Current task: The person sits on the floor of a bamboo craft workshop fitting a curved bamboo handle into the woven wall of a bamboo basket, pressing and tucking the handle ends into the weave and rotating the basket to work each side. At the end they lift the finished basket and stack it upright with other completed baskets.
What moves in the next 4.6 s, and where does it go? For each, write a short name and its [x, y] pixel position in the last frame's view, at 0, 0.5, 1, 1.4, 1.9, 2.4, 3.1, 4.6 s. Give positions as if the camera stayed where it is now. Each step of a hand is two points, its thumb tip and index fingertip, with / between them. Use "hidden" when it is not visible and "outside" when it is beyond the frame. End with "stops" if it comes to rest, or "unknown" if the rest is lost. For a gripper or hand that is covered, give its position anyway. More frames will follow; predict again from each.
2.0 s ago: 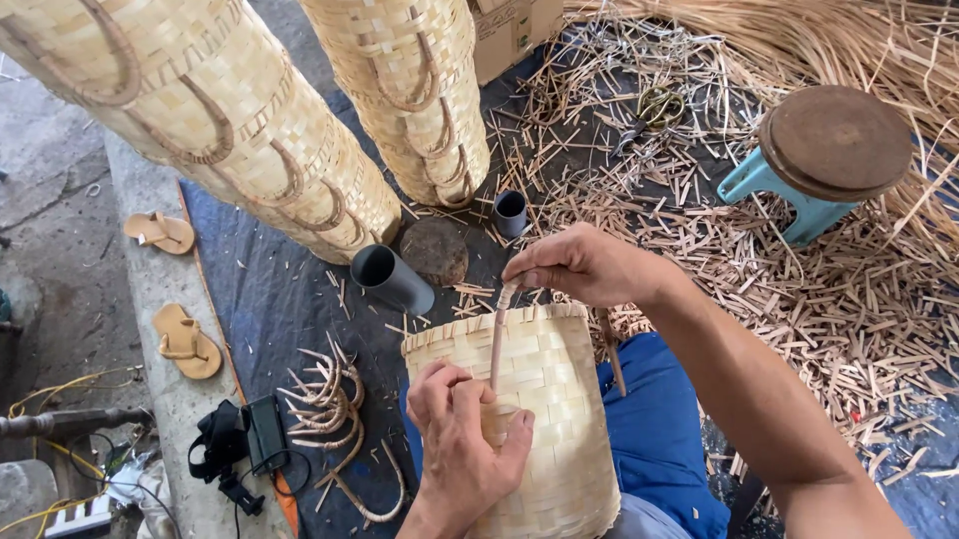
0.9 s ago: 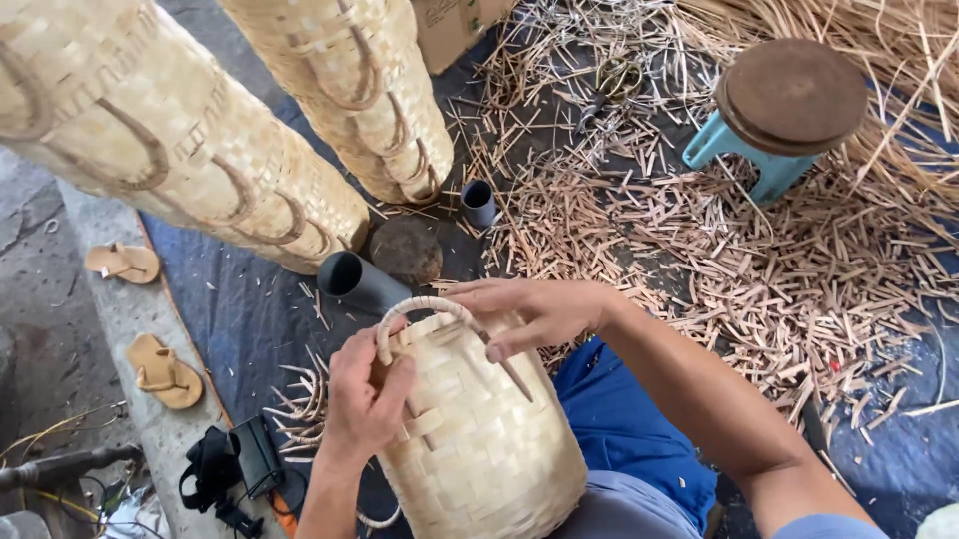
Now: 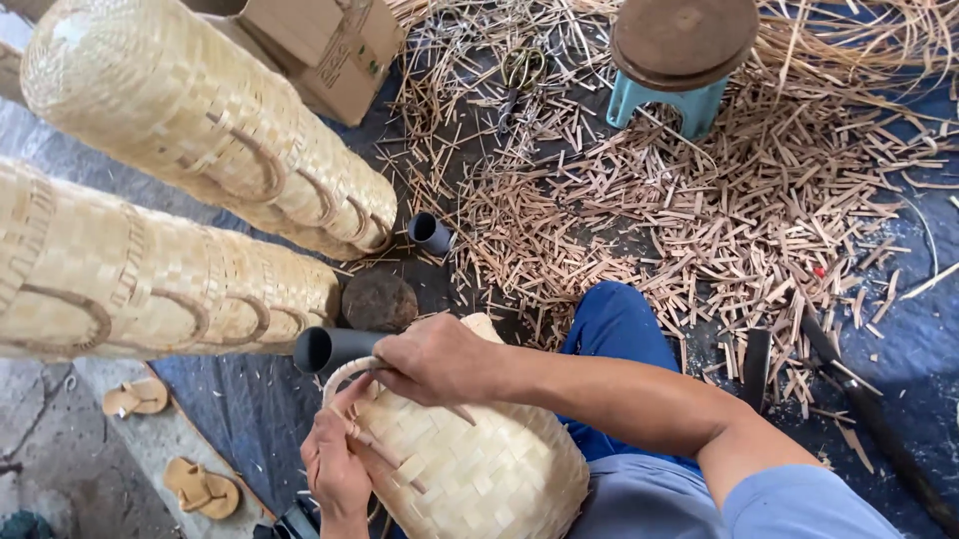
woven bamboo basket: [468, 442] [464, 454] [485, 447] [479, 446] [470, 473] [463, 481] [462, 474] [443, 466]
curved bamboo handle: [348, 370] [360, 374] [392, 342] [397, 344] [391, 380] [384, 403] [403, 365] [407, 376]
left hand: [320, 412]/[366, 380] [322, 420]/[362, 389] [367, 373]/[398, 369] [375, 371]/[389, 379] [409, 441]/[386, 381] [428, 452]/[388, 386] [427, 478]/[406, 464] [469, 491]/[434, 486]
right hand: [379, 375]/[393, 362] [388, 383]/[397, 369] [408, 355]/[440, 339] [420, 354]/[452, 349] [389, 394]/[391, 386] [395, 425]/[383, 420] [399, 379]/[386, 373] [402, 365]/[394, 364]

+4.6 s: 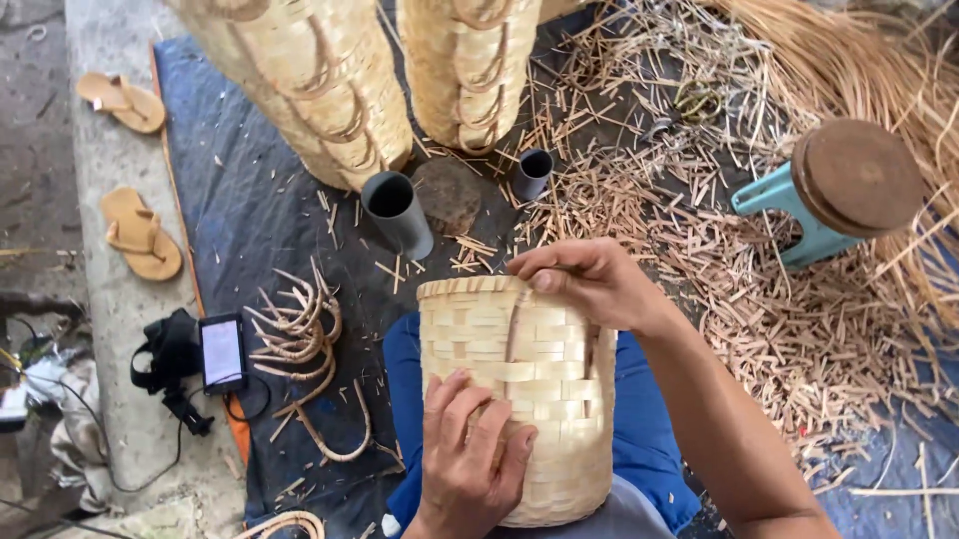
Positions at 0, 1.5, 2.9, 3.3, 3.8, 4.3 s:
woven bamboo basket: [518, 392] [538, 405] [594, 405] [601, 405] [622, 396] [625, 398]
curved bamboo handle: [527, 290] [517, 325] [500, 384] [526, 406] [542, 297] [570, 289]
left hand: [530, 430]/[506, 404] [532, 430]/[503, 409] [501, 390]/[486, 375] [523, 408]/[512, 392] [571, 312]/[553, 275] [566, 305]/[563, 280]
right hand: [535, 278]/[518, 271] [518, 320]/[505, 313] [648, 341]/[610, 311] [646, 348]/[603, 309] [636, 317]/[614, 255] [594, 302]/[599, 270]

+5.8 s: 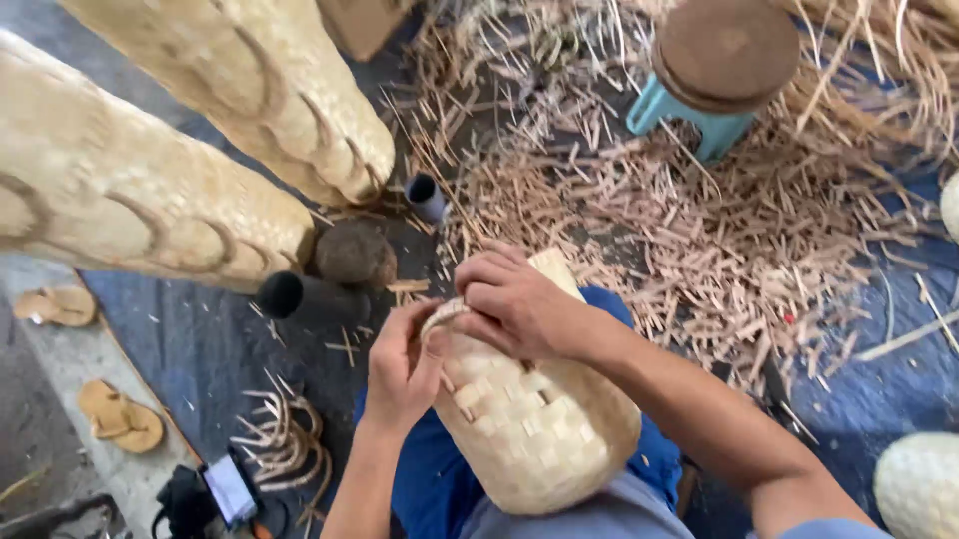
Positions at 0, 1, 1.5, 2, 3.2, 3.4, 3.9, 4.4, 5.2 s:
woven bamboo basket: [532, 397] [537, 385] [538, 389] [535, 378] [526, 376] [526, 374] [529, 374] [532, 370] [521, 390]
curved bamboo handle: [439, 316] [455, 416] [469, 412] [439, 411] [433, 402] [432, 401] [430, 404] [438, 416] [428, 416]
left hand: [440, 342]/[417, 311] [460, 424]/[448, 404] [471, 416]/[464, 398] [462, 420]/[439, 373] [479, 453]/[452, 406] [479, 450]/[447, 399] [473, 449]/[420, 396] [468, 446]/[451, 409] [441, 405]/[432, 398]
right hand: [462, 329]/[480, 312] [527, 325]/[507, 288] [525, 332]/[500, 296] [518, 303]/[497, 283] [509, 297]/[493, 282] [508, 296]/[494, 282] [512, 297]/[492, 286] [514, 299]/[498, 288] [504, 323]/[486, 297]

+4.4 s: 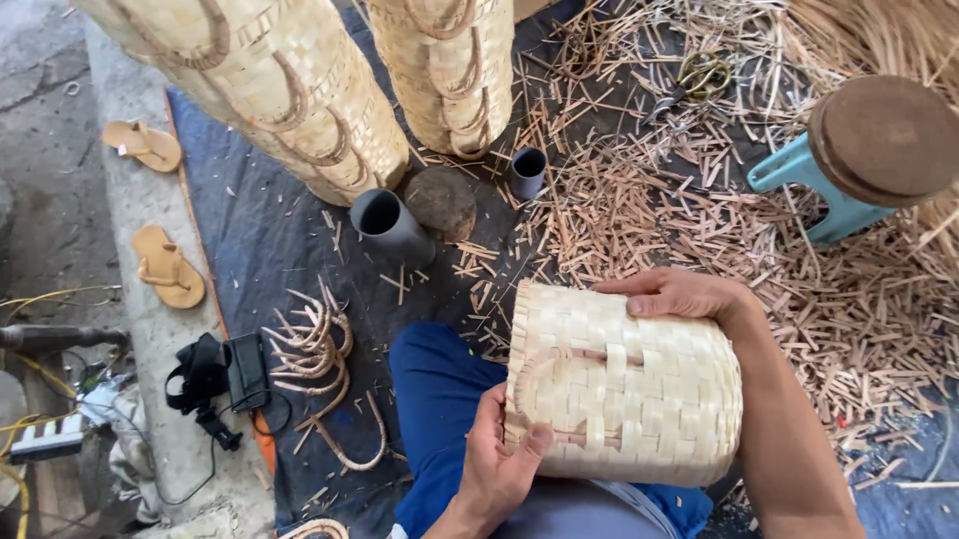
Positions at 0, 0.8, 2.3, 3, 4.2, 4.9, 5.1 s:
woven bamboo basket: [622, 383] [611, 397] [611, 389] [613, 394] [599, 384] [636, 358] [614, 346]
curved bamboo handle: [521, 389] [518, 386] [510, 379] [506, 398] [501, 376] [517, 379] hidden
left hand: [548, 430]/[530, 388] [535, 380]/[525, 370] [524, 371]/[520, 355] [473, 403]/[498, 365] [543, 441]/[526, 406] [498, 360]/[511, 337] [490, 346]/[495, 316]
right hand: [626, 309]/[597, 293] [622, 327]/[590, 297] [621, 319]/[592, 296] [625, 322]/[596, 294] [608, 307]/[587, 289] [696, 356]/[663, 342] [756, 385]/[699, 337]

